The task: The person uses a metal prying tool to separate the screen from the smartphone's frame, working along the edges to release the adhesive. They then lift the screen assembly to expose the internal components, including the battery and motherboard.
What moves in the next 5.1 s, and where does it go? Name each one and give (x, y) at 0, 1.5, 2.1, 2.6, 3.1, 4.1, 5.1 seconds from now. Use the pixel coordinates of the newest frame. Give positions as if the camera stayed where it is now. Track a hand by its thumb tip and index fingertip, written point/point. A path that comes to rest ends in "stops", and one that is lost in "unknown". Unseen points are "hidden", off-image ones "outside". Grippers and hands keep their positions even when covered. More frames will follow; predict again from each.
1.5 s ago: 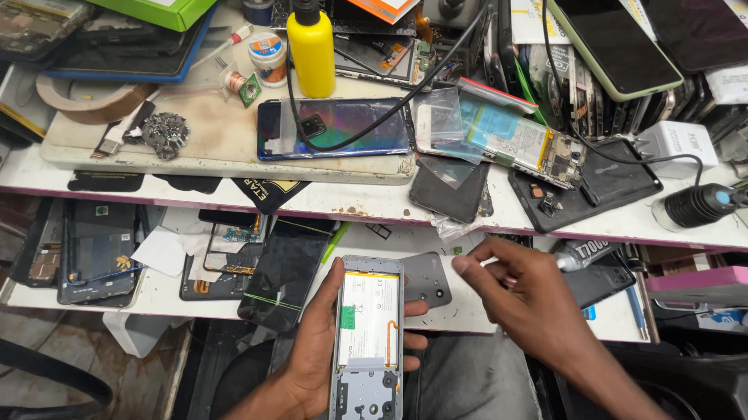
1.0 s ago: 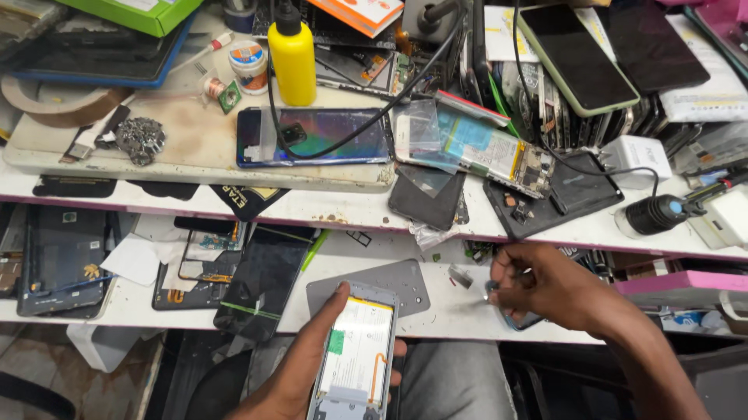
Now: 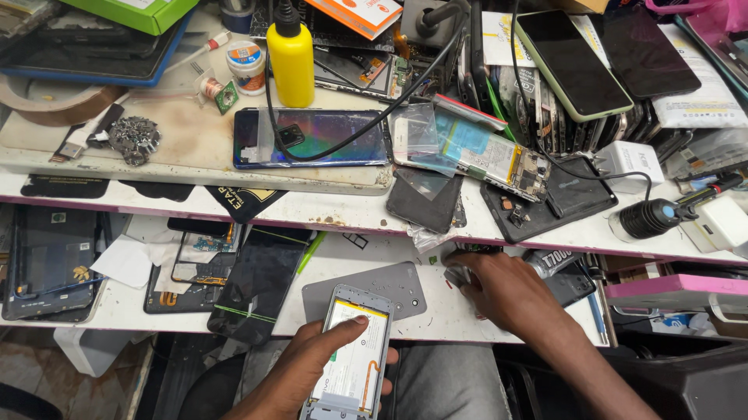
green-framed smartphone with cracked screen: (349, 356) (349, 302) (325, 337) (330, 343) (338, 352) (349, 362) (313, 344)
thin metal prying tool: (456, 278) hidden (435, 334) (413, 319) (408, 307) (388, 327) (376, 341)
left hand: (361, 320)/(381, 330) (282, 264)/(259, 216) (329, 310)/(353, 280) (336, 318)/(349, 272) (348, 326)/(363, 290) (366, 350)/(356, 343) (302, 295)/(302, 266)
right hand: (468, 289)/(448, 260) (399, 373)/(451, 386) (467, 368)/(424, 312) (442, 343)/(419, 301) (411, 315)/(408, 296) (399, 338)/(409, 314) (390, 351)/(390, 336)

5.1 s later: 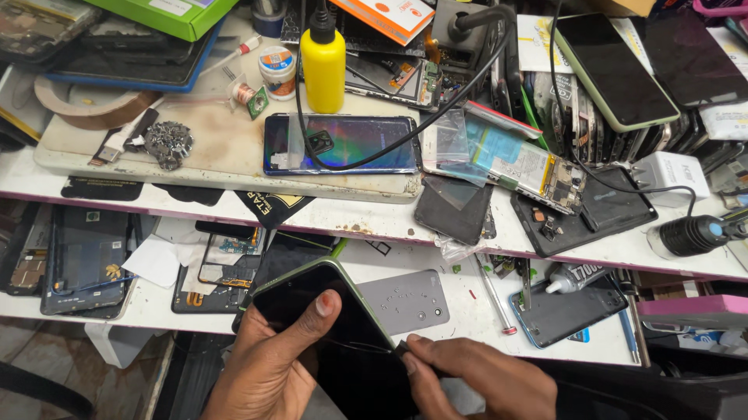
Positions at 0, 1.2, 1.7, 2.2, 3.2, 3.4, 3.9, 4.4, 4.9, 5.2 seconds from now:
green-framed smartphone with cracked screen: (339, 348) (325, 322) (318, 320) (317, 316) (415, 326) (432, 373) (412, 377) (399, 387) (398, 386) (393, 386)
thin metal prying tool: (402, 349) (423, 348) (413, 343) (403, 337) hidden hidden (494, 276) (449, 352) (437, 355) (434, 356)
left hand: (329, 299)/(328, 270) (294, 272)/(300, 253) (299, 276)/(299, 252) (293, 270)/(294, 244) (344, 318)/(342, 289) (408, 403)/(414, 375) (398, 388)/(404, 359) (407, 404)/(414, 371) (410, 405)/(411, 367) (413, 404)/(408, 371)
right hand: (415, 358)/(415, 344) (417, 351)/(419, 333) (407, 360)/(408, 360) (415, 345)/(416, 334) (491, 322)/(491, 319) (446, 367)/(450, 362) (509, 282)/(481, 272) (456, 362)/(456, 335) (446, 361)/(449, 342) (443, 361)/(449, 345)

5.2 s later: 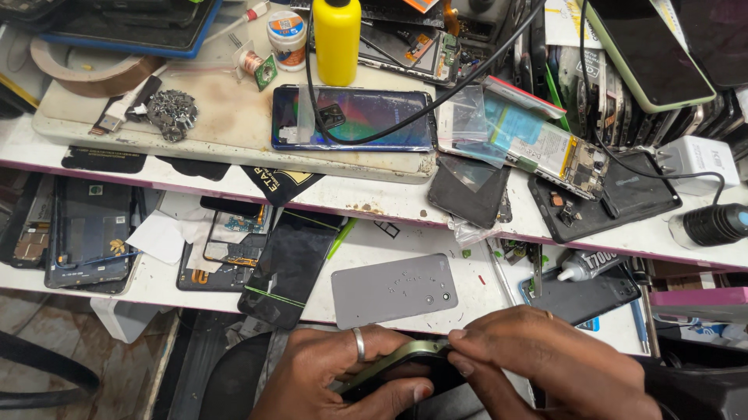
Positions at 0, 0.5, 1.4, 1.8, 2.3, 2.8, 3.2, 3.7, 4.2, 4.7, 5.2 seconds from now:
green-framed smartphone with cracked screen: (400, 372) (391, 374) (399, 379) (407, 371) (399, 365) (398, 369) (398, 370) (407, 366) (423, 369) (385, 371) (376, 374)
thin metal prying tool: (445, 344) (444, 348) (442, 355) (473, 327) (459, 334) (454, 334) (455, 325) (457, 314) (457, 313) (455, 327) (451, 344)
left hand: (420, 391)/(415, 358) (403, 387)/(402, 372) (409, 404)/(409, 373) (404, 393)/(399, 365) (399, 377)/(398, 351) (400, 377)/(396, 356) (402, 387)/(397, 353) (396, 365)/(396, 334) (386, 353)/(394, 322) (399, 377)/(388, 345) (401, 385)/(379, 369)
right hand: (454, 349)/(462, 333) (442, 360)/(456, 363) (450, 364)/(456, 347) (473, 338)/(469, 311) (472, 341)/(468, 324) (468, 342)/(468, 325) (454, 337)/(443, 334) (474, 321)/(470, 301) (472, 319)/(472, 297) (439, 352)/(458, 346) (435, 353)/(448, 369)

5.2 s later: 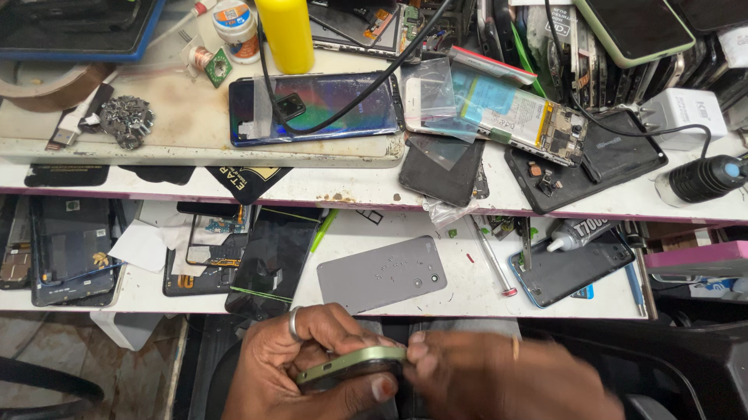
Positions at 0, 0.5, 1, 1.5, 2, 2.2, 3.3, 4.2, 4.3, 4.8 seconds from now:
green-framed smartphone with cracked screen: (353, 371) (350, 363) (360, 329) (315, 315) (308, 300) (303, 299) (307, 301) (305, 299) (305, 298) (313, 315)
thin metal prying tool: (422, 336) (413, 362) (426, 320) (388, 365) (384, 360) (382, 358) (381, 355) hidden hidden hidden
left hand: (379, 381)/(355, 365) (372, 390)/(348, 364) (308, 314)/(296, 277) (267, 259)/(278, 250) (266, 256)/(274, 227) (263, 250)/(270, 225) (262, 240)/(272, 218) (269, 242)/(279, 223) (276, 243)/(283, 224) (315, 262)/(313, 231)
right hand: (411, 346)/(425, 360) (435, 366)/(444, 346) (440, 323)/(438, 306) (401, 369)/(393, 360) (393, 355)/(408, 370) (392, 359)/(397, 353) (389, 354)/(386, 346) (383, 356)/(397, 367) (368, 362)/(388, 367) (371, 381)/(397, 378)

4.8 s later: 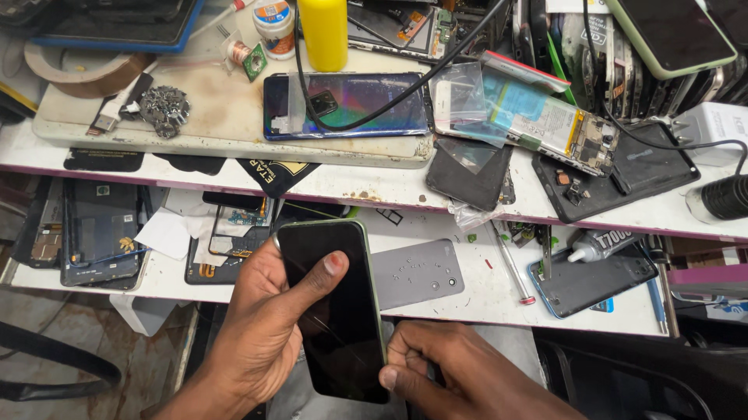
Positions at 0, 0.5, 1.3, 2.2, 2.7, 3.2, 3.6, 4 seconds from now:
green-framed smartphone with cracked screen: (334, 312) (328, 303) (342, 321) (321, 306) (317, 308) (307, 304) stops
thin metal prying tool: hidden hidden hidden hidden hidden (400, 323) (384, 319) (379, 307)
left hand: (339, 260)/(337, 229) (322, 242)/(327, 223) (358, 279)/(353, 250) (320, 250)/(313, 238) (308, 249)/(309, 244) (295, 244)/(292, 240) (302, 252)/(291, 245) (292, 257)/(287, 241)
right hand: (387, 381)/(413, 380) (387, 366)/(412, 371) (397, 390)/(406, 388) (385, 348)/(392, 355) (398, 314)/(401, 325) (399, 326)/(391, 322) (386, 325)/(386, 304) (389, 321)/(385, 298)

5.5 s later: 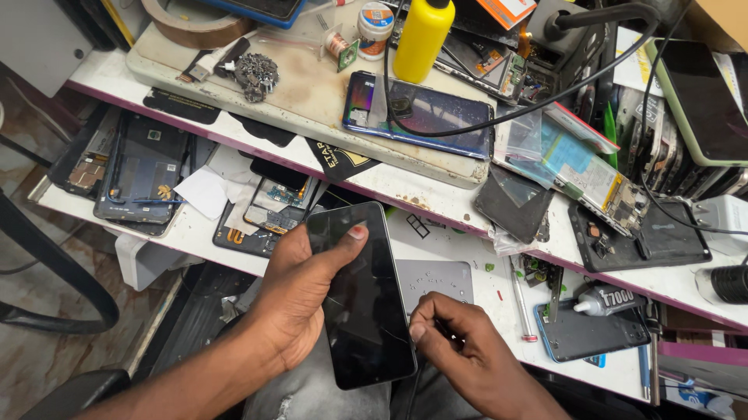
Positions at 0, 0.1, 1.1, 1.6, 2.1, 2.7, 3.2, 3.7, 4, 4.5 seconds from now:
green-framed smartphone with cracked screen: (361, 295) (363, 299) (368, 303) (361, 296) (350, 296) (375, 317) (404, 330) (379, 300) (380, 308) (377, 286)
thin metal prying tool: hidden hidden hidden hidden hidden (462, 298) (459, 318) (442, 330) (457, 333) (458, 355)
small silver SIM tray: hidden hidden hidden hidden (414, 293) (421, 267) stops
left hand: (360, 232)/(364, 235) (367, 236)/(367, 240) (367, 241)/(372, 237) (362, 233)/(365, 231) (357, 238)/(355, 233) (387, 256)/(397, 252) (414, 295)/(419, 277) (379, 265)/(382, 242) (383, 270)/(383, 251) (360, 226)/(366, 212)
right hand: (415, 331)/(425, 348) (413, 342)/(426, 353) (419, 337)/(430, 354) (416, 340)/(417, 329) (430, 296)/(428, 289) (467, 315)/(462, 273) (458, 334)/(460, 313) (445, 346)/(456, 334) (457, 344)/(466, 333) (448, 360)/(448, 364)

